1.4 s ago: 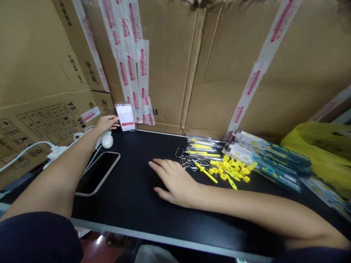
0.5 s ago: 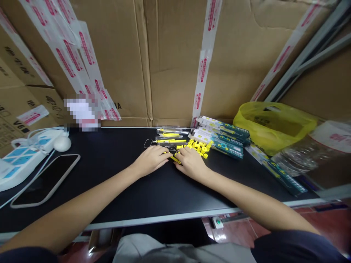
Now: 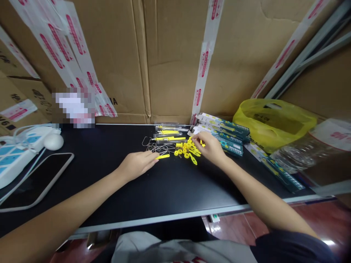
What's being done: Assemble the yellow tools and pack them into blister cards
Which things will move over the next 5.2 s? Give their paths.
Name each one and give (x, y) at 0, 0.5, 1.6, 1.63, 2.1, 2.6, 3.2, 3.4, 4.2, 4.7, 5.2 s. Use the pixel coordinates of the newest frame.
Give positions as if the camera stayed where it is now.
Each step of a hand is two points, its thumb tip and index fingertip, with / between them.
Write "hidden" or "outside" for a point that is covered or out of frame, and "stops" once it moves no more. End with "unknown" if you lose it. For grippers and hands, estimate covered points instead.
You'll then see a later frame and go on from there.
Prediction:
yellow plastic tool shaft with metal tip: (160, 157) (160, 161) (160, 160) (160, 160) (162, 163) (161, 162) (161, 163) (160, 164) (163, 167) (163, 165) (157, 159)
yellow plastic ring: hidden (177, 153) (176, 153) (177, 153) (176, 161) (175, 161) (174, 161) (174, 162) (171, 166) (163, 165) hidden
left hand: (156, 160)/(158, 158) (159, 163)/(162, 161) (159, 163)/(162, 160) (159, 163)/(162, 161) (160, 165)/(164, 162) (161, 164)/(165, 162) (161, 165)/(165, 163) (161, 165)/(164, 164) (163, 169)/(166, 164) (163, 169)/(165, 162) (152, 163)/(158, 160)
right hand: (192, 143)/(190, 144) (181, 153)/(178, 150) (179, 154)/(177, 151) (179, 155)/(177, 153) (177, 163)/(174, 161) (176, 166)/(174, 159) (174, 166)/(175, 160) (173, 166)/(174, 161) (170, 167)/(174, 168) (170, 167)/(170, 165) (176, 155)/(175, 155)

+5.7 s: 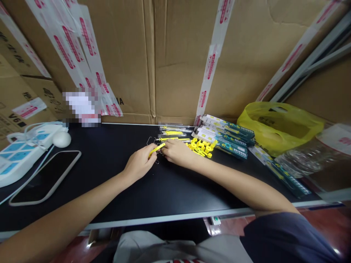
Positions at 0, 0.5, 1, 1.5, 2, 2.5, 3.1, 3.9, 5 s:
yellow plastic tool shaft with metal tip: (155, 150) (154, 150) (160, 159) (160, 163) (161, 163) (160, 163) (159, 162) (163, 159) (165, 163)
metal wire hook: hidden (165, 152) (176, 162) (174, 162) (174, 162) (174, 162) (170, 161) (169, 160) (168, 164)
left hand: (156, 152)/(158, 154) (158, 151)/(159, 153) (164, 161)/(167, 159) (165, 163)/(168, 162) (165, 164)/(169, 162) (165, 163)/(168, 162) (166, 162)/(163, 169) (164, 159)/(166, 163) (164, 163)/(163, 167)
right hand: (166, 155)/(165, 153) (170, 158)/(170, 157) (178, 159)/(179, 155) (176, 159)/(178, 156) (174, 160)/(178, 155) (172, 161)/(177, 157) (170, 164)/(176, 163) (171, 161)/(174, 164) (170, 165)/(172, 166)

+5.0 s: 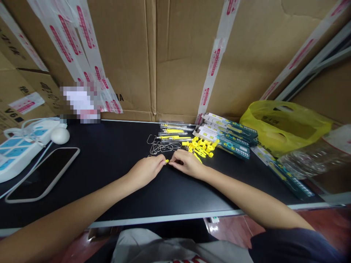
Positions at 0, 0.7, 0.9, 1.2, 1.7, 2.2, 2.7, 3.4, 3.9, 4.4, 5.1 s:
yellow plastic tool shaft with metal tip: (166, 161) (167, 161) (167, 161) (166, 162) (165, 161) (167, 160) (168, 159) (167, 159) (168, 160) (169, 161) (162, 152)
left hand: (164, 162)/(163, 166) (165, 163)/(164, 166) (165, 164)/(164, 166) (165, 163)/(165, 166) (164, 162)/(163, 166) (165, 163)/(163, 165) (165, 162)/(164, 164) (166, 160)/(164, 163) (167, 162)/(164, 166) (169, 161)/(165, 164) (154, 140)/(154, 138)

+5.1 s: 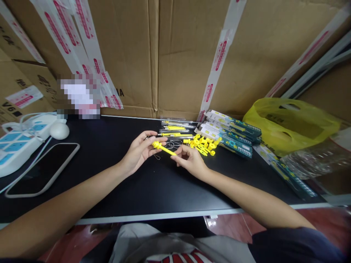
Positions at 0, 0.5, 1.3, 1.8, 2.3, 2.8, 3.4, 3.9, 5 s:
yellow plastic tool shaft with metal tip: (163, 149) (162, 146) (163, 148) (166, 157) (167, 159) (168, 160) (167, 166) (166, 164) (166, 162)
yellow plastic ring: (158, 145) (161, 146) hidden hidden hidden hidden hidden hidden (165, 162)
left hand: (155, 137)/(155, 135) (161, 144)/(159, 135) (163, 147)/(159, 138) (164, 159)/(166, 162) (164, 160)/(158, 164) (172, 171)/(160, 162) (172, 172)/(158, 167) (172, 171)/(158, 167) (163, 164)/(164, 159)
right hand: (171, 157)/(175, 158) (170, 157)/(176, 158) (175, 151)/(179, 154) (173, 156)/(176, 157) (171, 158)/(178, 159) (169, 155)/(176, 158) (166, 158)/(174, 160) (165, 155)/(172, 158) (162, 168)/(167, 162)

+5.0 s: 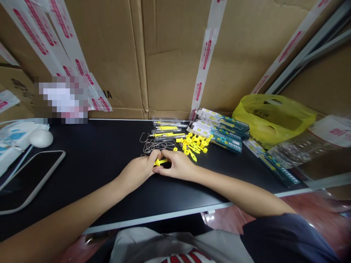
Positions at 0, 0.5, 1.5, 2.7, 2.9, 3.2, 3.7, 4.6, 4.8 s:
yellow plastic tool shaft with metal tip: (159, 162) (153, 155) (154, 151) (153, 158) (158, 158) (155, 163) (154, 165) (162, 168) (157, 158)
yellow plastic ring: (158, 162) (177, 148) hidden hidden hidden hidden hidden hidden hidden
left hand: (157, 165)/(158, 160) (150, 162)/(156, 155) (158, 156)/(153, 147) (161, 158)/(160, 162) (162, 160)/(165, 161) (163, 163)/(162, 167) (162, 164)/(163, 166) (164, 169)/(164, 176) (159, 159)/(160, 162)
right hand: (155, 169)/(161, 162) (178, 151)/(177, 146) (167, 152)/(166, 152) (165, 153)/(171, 155) (166, 152)/(171, 153) (164, 157)/(170, 155) (165, 159)/(168, 160) (167, 155)/(174, 155) (164, 159)/(172, 159)

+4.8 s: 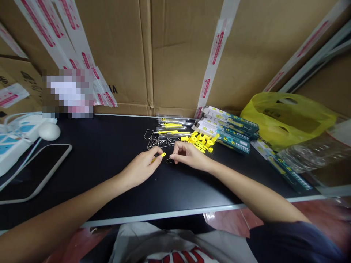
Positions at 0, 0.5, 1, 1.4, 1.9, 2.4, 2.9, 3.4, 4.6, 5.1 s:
yellow plastic tool shaft with metal tip: (161, 156) (165, 161) (163, 160) (163, 159) (164, 161) (164, 159) (163, 158) (165, 159) (157, 146) (150, 146)
yellow plastic ring: hidden hidden hidden hidden hidden hidden hidden hidden (159, 147) (152, 162)
metal wire hook: (169, 161) (169, 164) (167, 160) (167, 161) (168, 162) hidden hidden hidden hidden (158, 167)
left hand: (164, 157)/(164, 160) (166, 163)/(166, 170) (163, 161)/(164, 168) (164, 162)/(162, 168) (163, 163)/(163, 170) (163, 162)/(164, 166) (162, 160)/(166, 156) (166, 160)/(169, 156) (158, 140)/(159, 136) (156, 139)/(157, 131)
right hand: (169, 158)/(176, 158) (171, 163)/(175, 161) (168, 159)/(174, 161) (168, 159)/(174, 161) (171, 162)/(176, 163) (169, 160)/(174, 164) (169, 158)/(174, 163) (168, 162)/(176, 167) (166, 161)/(174, 161) (161, 173)/(161, 171)

